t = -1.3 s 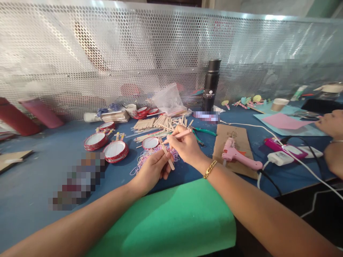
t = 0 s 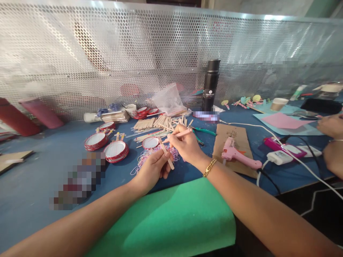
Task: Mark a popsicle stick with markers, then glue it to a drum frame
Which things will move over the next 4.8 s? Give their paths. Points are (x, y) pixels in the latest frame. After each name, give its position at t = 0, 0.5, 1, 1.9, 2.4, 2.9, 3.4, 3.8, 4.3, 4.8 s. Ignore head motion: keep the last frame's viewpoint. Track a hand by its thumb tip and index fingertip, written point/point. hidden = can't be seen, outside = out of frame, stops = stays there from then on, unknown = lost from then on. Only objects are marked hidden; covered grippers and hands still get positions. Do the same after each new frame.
peach marker: (178, 135) (180, 134) (179, 135) (183, 131) (185, 130) (184, 131) (181, 135) stops
right hand: (168, 135)/(173, 140) (171, 133)/(175, 139) (169, 134)/(173, 140) (172, 131)/(173, 133) (176, 127)/(178, 134) (174, 132)/(179, 136) (171, 137)/(177, 142) stops

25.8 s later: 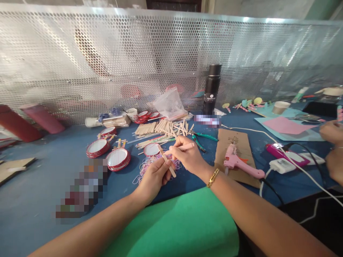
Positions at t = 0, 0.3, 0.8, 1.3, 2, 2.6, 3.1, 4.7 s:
wooden popsicle stick: (167, 161) (167, 161) (167, 161) (168, 161) (168, 162) (168, 161) (168, 161) (173, 147)
peach marker: (180, 148) (180, 148) (182, 146) (180, 147) (181, 145) (181, 145) (182, 144) (187, 139)
left hand: (173, 160)/(172, 172) (174, 159)/(173, 171) (173, 160)/(173, 171) (174, 160)/(173, 172) (174, 160)/(174, 171) (174, 160)/(174, 172) (175, 160)/(175, 171) (169, 157)/(171, 152)
right hand: (172, 147)/(177, 153) (171, 146)/(177, 152) (172, 145)/(178, 151) (171, 146)/(177, 151) (172, 144)/(178, 150) (171, 146)/(177, 150) (173, 143)/(178, 149) (172, 145)/(177, 138)

